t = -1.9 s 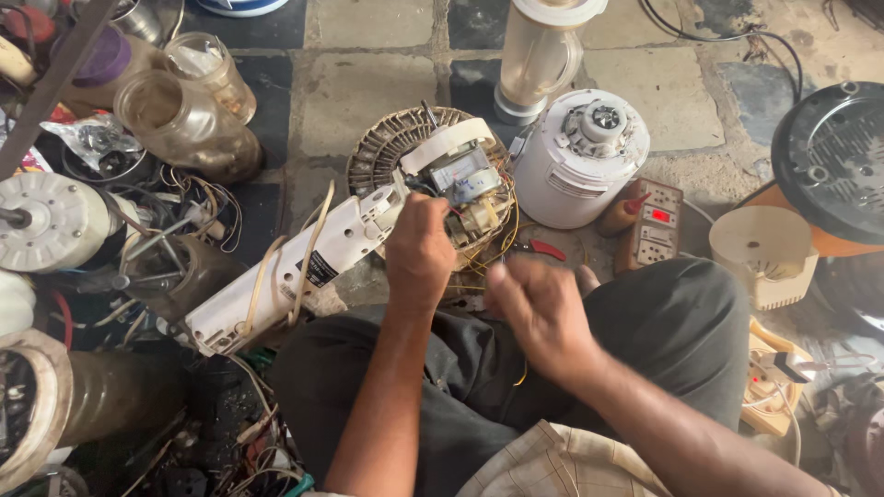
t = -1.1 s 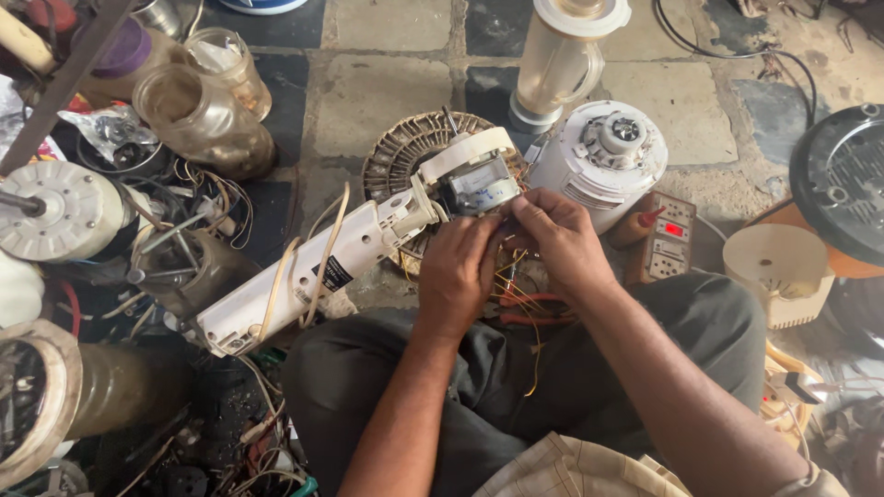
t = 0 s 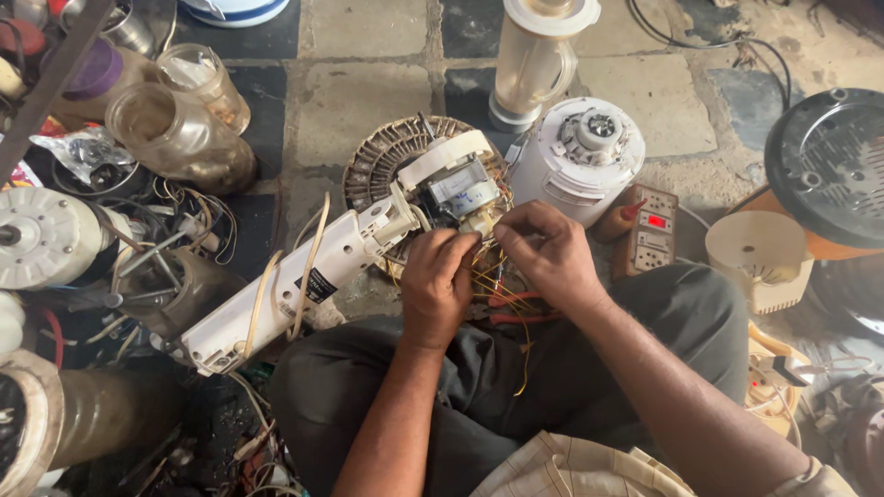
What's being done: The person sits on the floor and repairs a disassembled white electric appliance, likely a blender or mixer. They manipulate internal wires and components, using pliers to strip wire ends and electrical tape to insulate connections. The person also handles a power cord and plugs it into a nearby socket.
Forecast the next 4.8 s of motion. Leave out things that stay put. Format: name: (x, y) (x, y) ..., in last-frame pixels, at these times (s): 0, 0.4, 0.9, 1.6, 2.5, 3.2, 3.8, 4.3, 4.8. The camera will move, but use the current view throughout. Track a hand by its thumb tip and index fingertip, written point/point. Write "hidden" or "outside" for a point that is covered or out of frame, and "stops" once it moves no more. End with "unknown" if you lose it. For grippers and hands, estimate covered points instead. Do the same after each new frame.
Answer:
disassembled white fan with exposed motor: (412, 197) (412, 197) (416, 194) (408, 199) (428, 190) (430, 186) (424, 177) (428, 173) (436, 167)
bunch of thin yellow wires: (499, 284) (494, 283) (499, 286) (496, 279) (497, 274) (501, 275) (497, 265) (500, 262) (506, 257)
left hand: (469, 248)/(472, 234) (469, 256)/(478, 237) (469, 257)/(477, 241) (475, 255)/(473, 244) (483, 201)/(482, 189) (480, 188)/(483, 173) (478, 185)/(482, 176) (479, 180)/(484, 172) (494, 195)/(497, 187)
right hand: (500, 234)/(503, 229) (510, 228)/(504, 229) (476, 231)/(472, 208) (546, 268)/(542, 249) (479, 195)/(478, 200) (495, 198)/(492, 204) (491, 202)/(484, 208) (489, 206)/(478, 179) (487, 176)/(484, 182)

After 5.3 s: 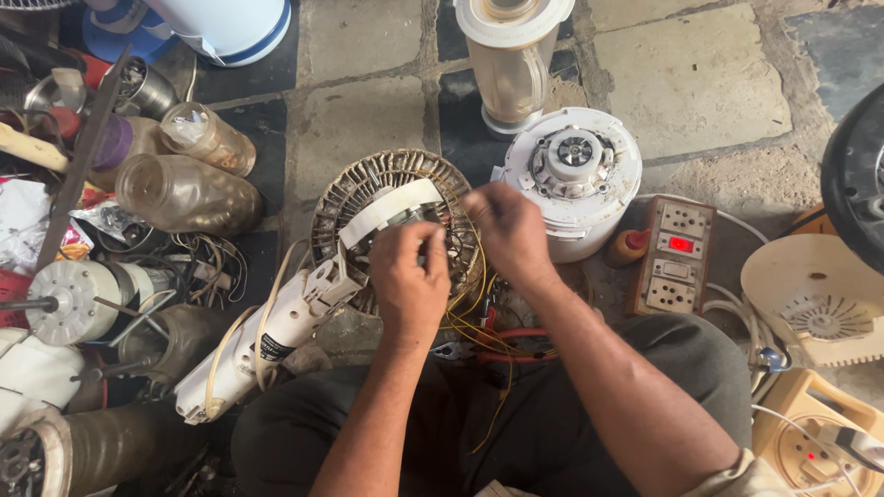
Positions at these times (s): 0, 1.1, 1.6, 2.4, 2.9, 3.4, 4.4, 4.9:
right hand: (468, 200)/(473, 202) (455, 221)/(457, 222) (456, 233)/(457, 224) (459, 232)/(463, 223) (469, 207)/(472, 199) (459, 234)/(460, 220) (453, 230)/(454, 221) (467, 226)/(468, 210)

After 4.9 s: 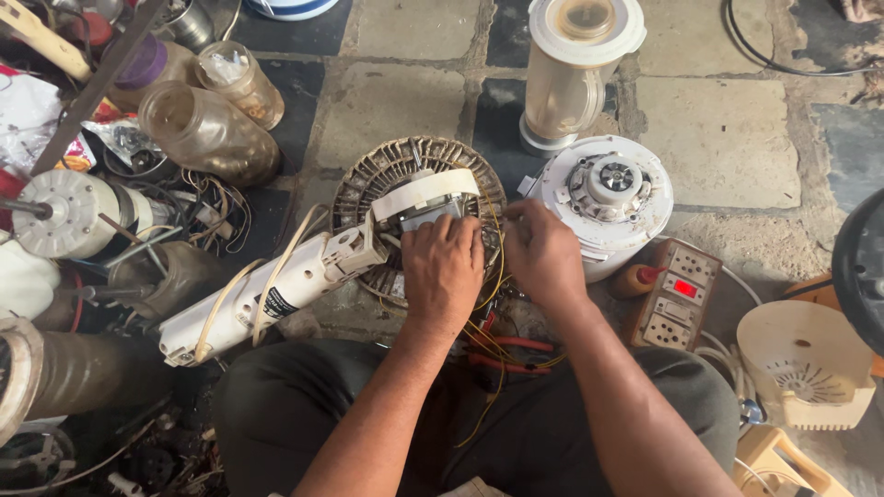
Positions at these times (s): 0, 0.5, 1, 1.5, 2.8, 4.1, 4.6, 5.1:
disassembled white fan with exposed motor: (403, 217) (405, 217) (403, 215) (405, 215) (423, 223) stops
bunch of thin yellow wires: (486, 304) (487, 303) (486, 307) (487, 309) (494, 321) stops
right hand: (507, 226)/(510, 212) (499, 228)/(502, 220) (492, 227)/(496, 216) (496, 221)/(497, 216) (514, 227)/(519, 226) (504, 236)/(510, 224) (504, 243)/(506, 233) (495, 251)/(502, 242)

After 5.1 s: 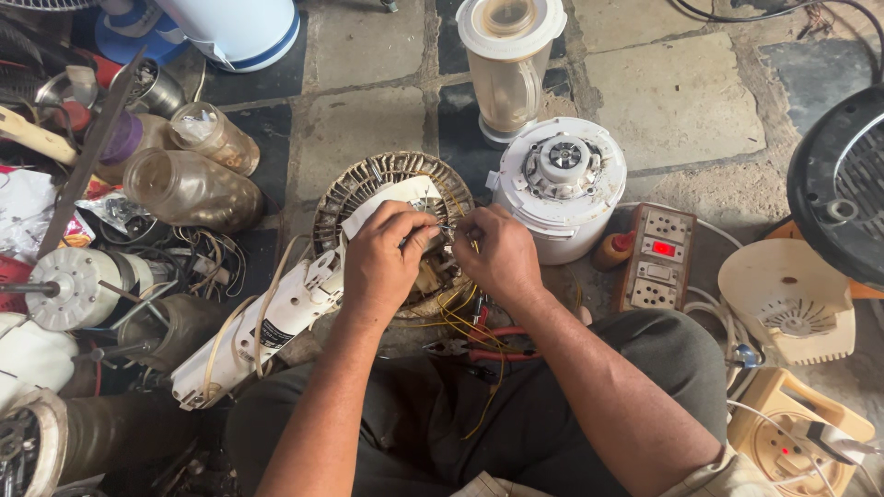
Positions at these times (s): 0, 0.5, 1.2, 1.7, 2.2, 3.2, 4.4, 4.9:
left hand: (435, 229)/(430, 221) (442, 233)/(446, 221) (446, 236)/(444, 229) (445, 237)/(441, 232) (450, 236)/(441, 221) (450, 243)/(449, 229) stops
right hand: (460, 237)/(465, 227) (463, 227)/(464, 230) (461, 235)/(466, 228) (460, 231)/(462, 215) (462, 222)/(462, 232) (477, 212)/(479, 205) (480, 226)/(471, 238) (468, 236)/(468, 224)

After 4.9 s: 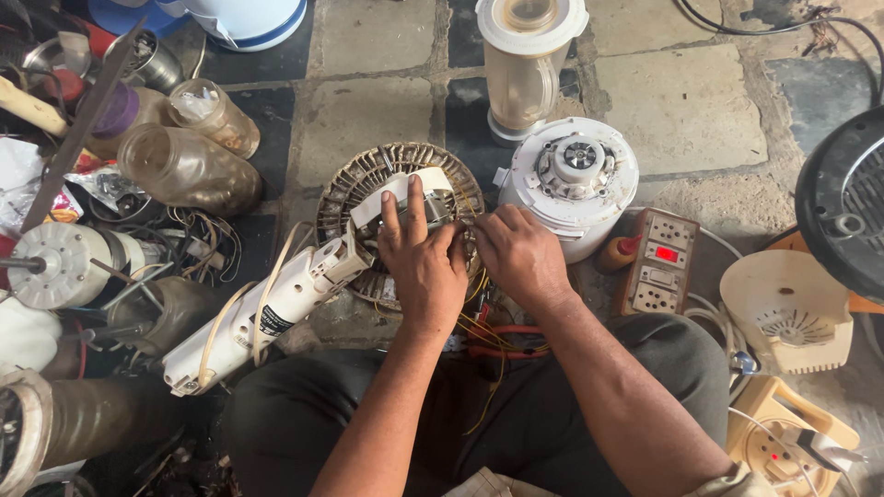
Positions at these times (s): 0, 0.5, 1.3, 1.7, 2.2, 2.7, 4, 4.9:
disassembled white fan with exposed motor: (385, 215) (385, 215) (388, 212) (386, 214) (389, 210) (394, 209) (405, 204) (402, 202)
left hand: (461, 240)/(455, 228) (465, 242)/(463, 235) (458, 242)/(457, 230) (455, 240)/(454, 229) (450, 232)/(448, 222) (438, 225)/(437, 209) (458, 221)/(449, 211) (455, 226)/(453, 220)
right hand: (479, 235)/(481, 223) (481, 223)/(474, 223) (473, 223)/(475, 232) (478, 235)/(480, 222) (496, 217)/(488, 192) (480, 212)/(481, 211) stops

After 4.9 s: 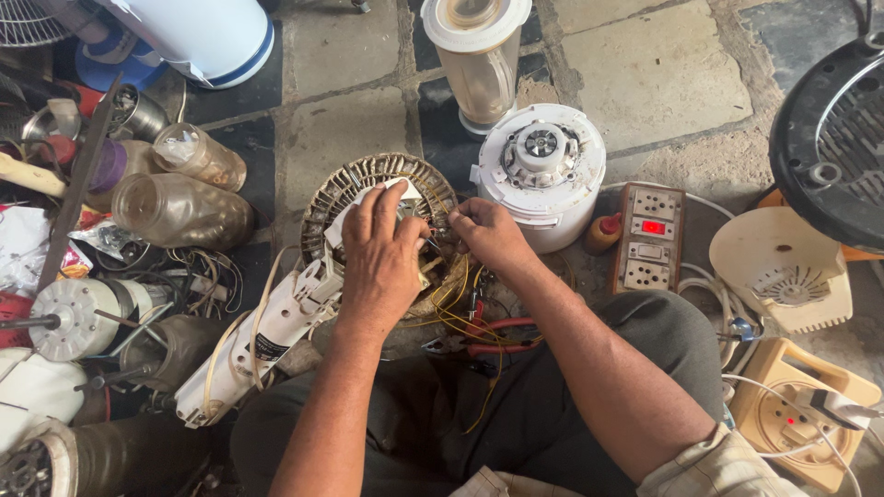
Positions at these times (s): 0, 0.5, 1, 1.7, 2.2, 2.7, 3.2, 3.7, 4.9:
left hand: (424, 240)/(420, 235) (426, 230)/(413, 228) (414, 223)/(405, 217) (410, 227)/(401, 219) (412, 241)/(410, 228) (424, 223)/(423, 205) (421, 220)/(409, 228) (400, 214)/(392, 230) (414, 231)/(408, 216)
right hand: (451, 215)/(450, 222) (452, 214)/(452, 223) (451, 214)/(451, 221) (458, 222)/(452, 220) (431, 209)/(434, 213) (434, 211)/(434, 218) (426, 220)/(429, 217) (479, 181)/(479, 189) (428, 249)/(443, 232)

